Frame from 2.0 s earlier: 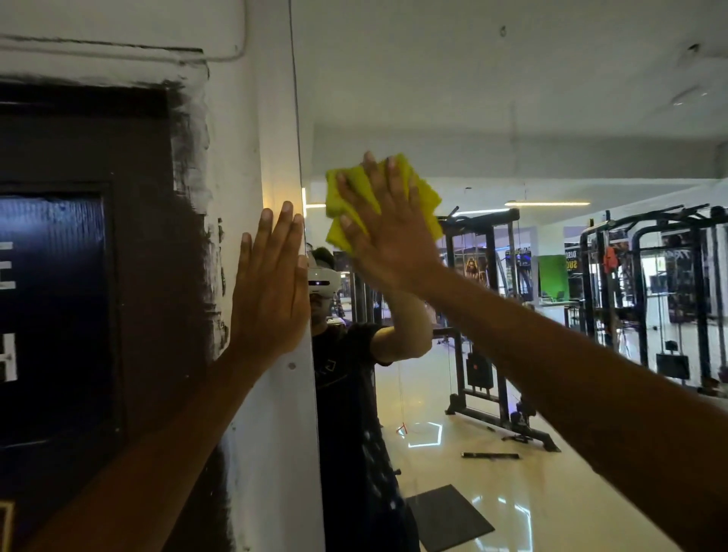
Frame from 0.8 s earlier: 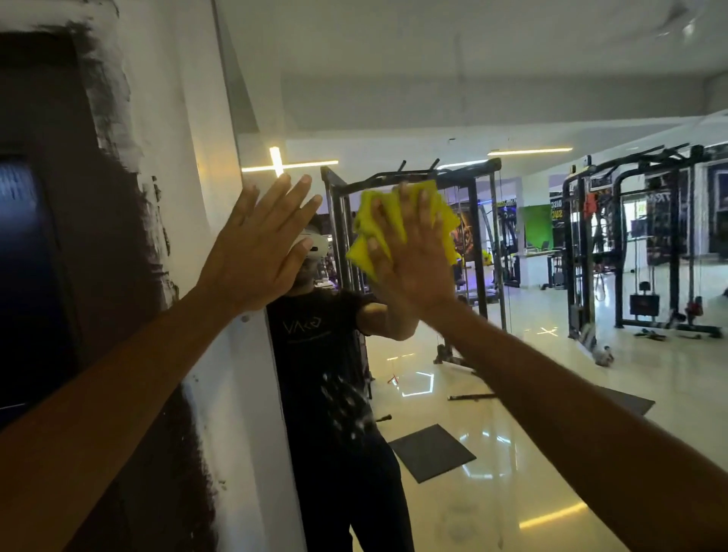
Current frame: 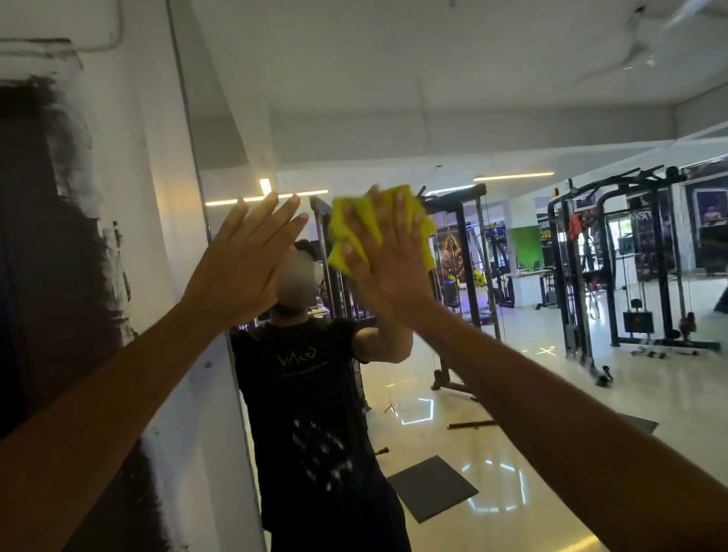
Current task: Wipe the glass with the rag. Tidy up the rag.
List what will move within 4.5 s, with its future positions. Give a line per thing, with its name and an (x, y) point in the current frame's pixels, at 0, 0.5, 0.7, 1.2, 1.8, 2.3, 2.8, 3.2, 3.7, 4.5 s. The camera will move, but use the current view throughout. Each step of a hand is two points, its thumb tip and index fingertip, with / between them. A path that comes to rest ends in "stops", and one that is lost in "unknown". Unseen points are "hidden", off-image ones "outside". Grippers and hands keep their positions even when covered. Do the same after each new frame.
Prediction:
yellow cleaning rag: (382, 231) (342, 234) (367, 156) (312, 171) (287, 239) (312, 246) (284, 336) (282, 373) (291, 411) outside
left hand: (287, 254)/(302, 209) (270, 226)/(277, 184) (248, 208)/(252, 163) (224, 206)/(224, 161) (195, 237)/(192, 191) (206, 289)/(206, 242) (208, 334)/(205, 286) (214, 370)/(209, 322) (221, 429)/(216, 378) outside
right hand: (347, 241)/(352, 199) (313, 261)/(297, 219) (342, 153)/(342, 114) (274, 185)/(267, 146) (270, 254)/(249, 217) (287, 248)/(287, 206) (250, 362)/(246, 315) (248, 401)/(244, 353) (268, 436)/(254, 394) outside

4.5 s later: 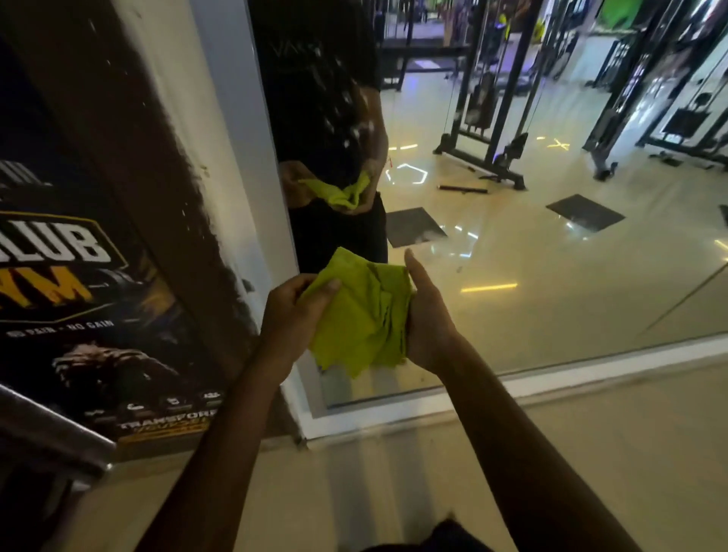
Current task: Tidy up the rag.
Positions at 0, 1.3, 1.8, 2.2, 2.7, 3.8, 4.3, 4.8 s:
yellow cleaning rag: (359, 312) (404, 374) (435, 388) (416, 377) (396, 396) (366, 392) (334, 364) (348, 299)
left hand: (337, 275)/(332, 287) (394, 382)/(380, 360) (408, 351)/(403, 343) (413, 362)/(399, 347) (376, 361)/(363, 355) (329, 379)/(333, 363) (340, 347)/(341, 333) (321, 255)/(316, 247)
right hand: (410, 256)/(358, 275) (407, 318)/(405, 310) (417, 308)/(417, 304) (453, 319)/(421, 354) (412, 355)/(406, 342) (395, 344)/(383, 342) (367, 310)/(355, 331) (372, 274)/(368, 258)

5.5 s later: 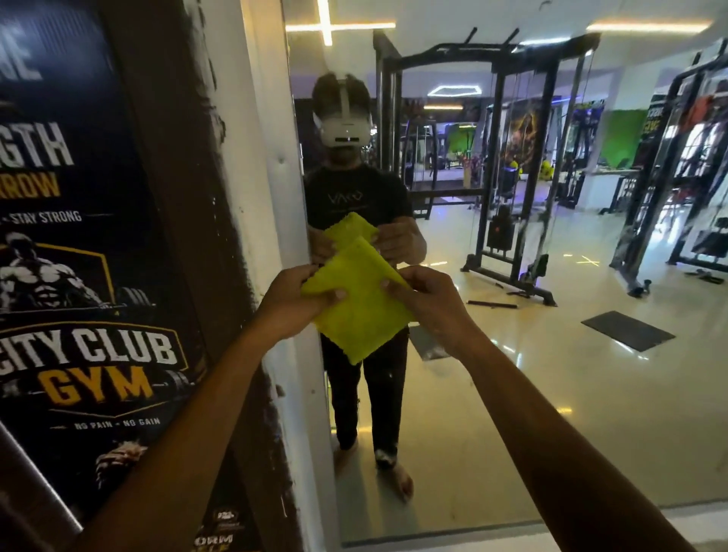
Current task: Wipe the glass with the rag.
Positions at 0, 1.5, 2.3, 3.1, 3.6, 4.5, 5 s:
yellow cleaning rag: (358, 299) (337, 215) (341, 201) (349, 177) (370, 198) (389, 162) (399, 198)
left hand: (348, 292)/(339, 282) (358, 218)/(336, 188) (360, 201)/(338, 170) (372, 177)/(354, 139) (400, 207)/(398, 169) (415, 179)/(428, 141) (413, 211)/(426, 173)
right hand: (386, 279)/(391, 286) (420, 231)/(429, 196) (421, 232)/(429, 197) (426, 231)/(431, 197) (432, 194)/(448, 155) (440, 145)/(456, 96) (469, 199)/(486, 157)

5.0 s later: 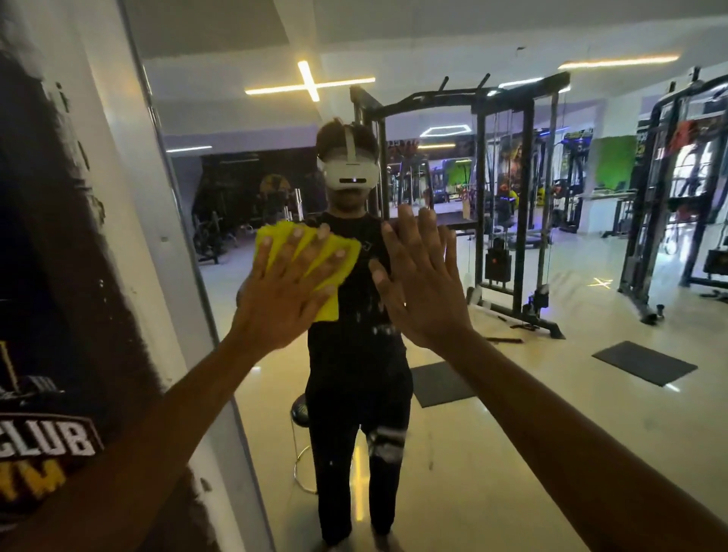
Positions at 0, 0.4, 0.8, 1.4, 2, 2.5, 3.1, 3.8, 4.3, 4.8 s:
yellow cleaning rag: (305, 271) (315, 299) (317, 299) (329, 274) (362, 301) (343, 304) (365, 359) (364, 356) (364, 351) (343, 303)
left hand: (325, 283)/(332, 242) (338, 311)/(338, 269) (348, 311)/(343, 270) (362, 280)/(348, 241) (382, 309)/(386, 271) (367, 306)/(350, 271) (380, 376)/(388, 340) (391, 368)/(389, 330) (381, 370)/(391, 334) (364, 310)/(364, 272)
right hand: (384, 267)/(397, 220) (384, 288)/(396, 243) (390, 284)/(398, 243) (406, 286)/(415, 244) (434, 281)/(434, 241) (432, 292)/(434, 251) (422, 325)/(424, 286) stops

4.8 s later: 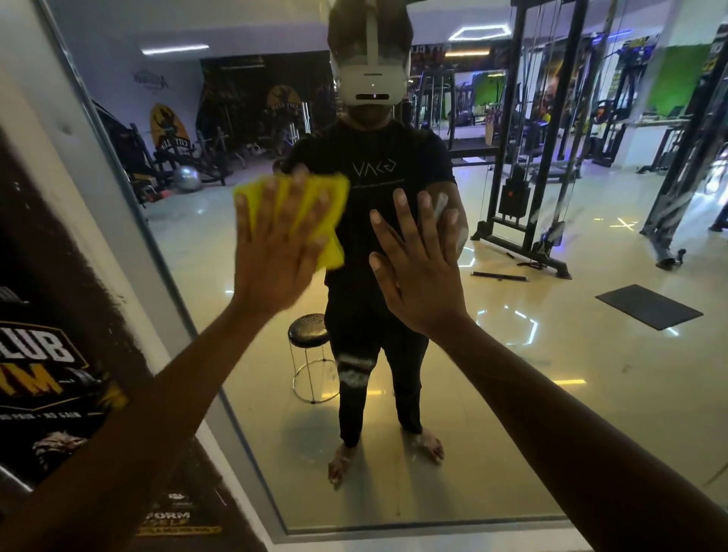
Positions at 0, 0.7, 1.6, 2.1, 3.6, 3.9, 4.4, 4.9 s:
yellow cleaning rag: (291, 222) (324, 185) outside outside (400, 187) (437, 272) (404, 250) (390, 251)
left hand: (318, 231)/(316, 185) (346, 204)/(356, 154) outside outside (418, 200)/(430, 147) (443, 293)/(464, 261) (420, 263)/(426, 222) (415, 264)/(404, 226)
right hand: (382, 251)/(389, 207) (396, 143)/(413, 75) (429, 82)/(447, 3) (431, 82)/(445, 6) (503, 218)/(516, 166) (502, 218)/(515, 165) (504, 216)/(517, 166) (481, 267)/(496, 221)

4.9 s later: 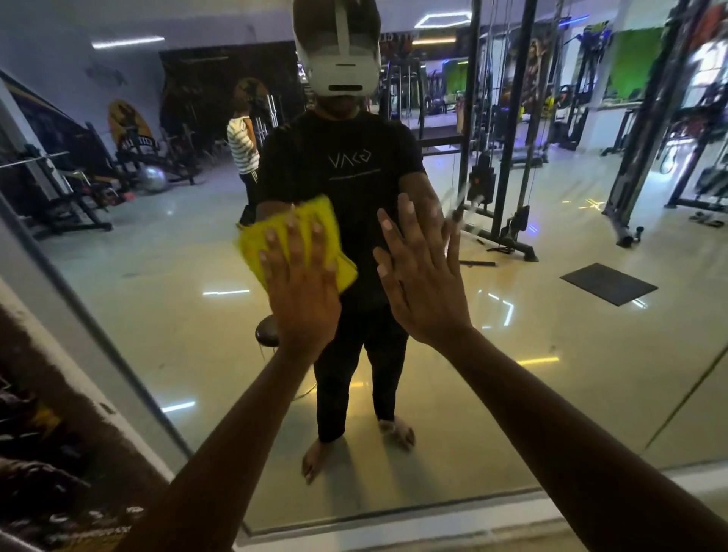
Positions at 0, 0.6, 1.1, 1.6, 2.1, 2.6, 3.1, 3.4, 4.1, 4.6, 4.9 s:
yellow cleaning rag: (296, 249) (319, 278) (286, 230) (286, 235) (325, 281) (342, 271) (315, 175) (348, 172) (377, 88) outside (362, 4)
left hand: (326, 261)/(306, 222) (341, 290)/(334, 249) (308, 235)/(277, 198) (314, 237)/(286, 200) (349, 301)/(353, 263) (350, 295)/(367, 259) (341, 180)/(326, 128) (371, 186)/(380, 133) (400, 105)/(414, 42) outside (404, 13)/outside
right hand: (390, 260)/(399, 213) (394, 265)/(399, 222) (394, 267)/(400, 223) (393, 266)/(399, 224) (392, 267)/(399, 223) (408, 259)/(413, 216) (420, 216)/(427, 167) (426, 200)/(433, 152) (447, 112)/(467, 40) (435, 68)/outside (466, 102)/(496, 19)

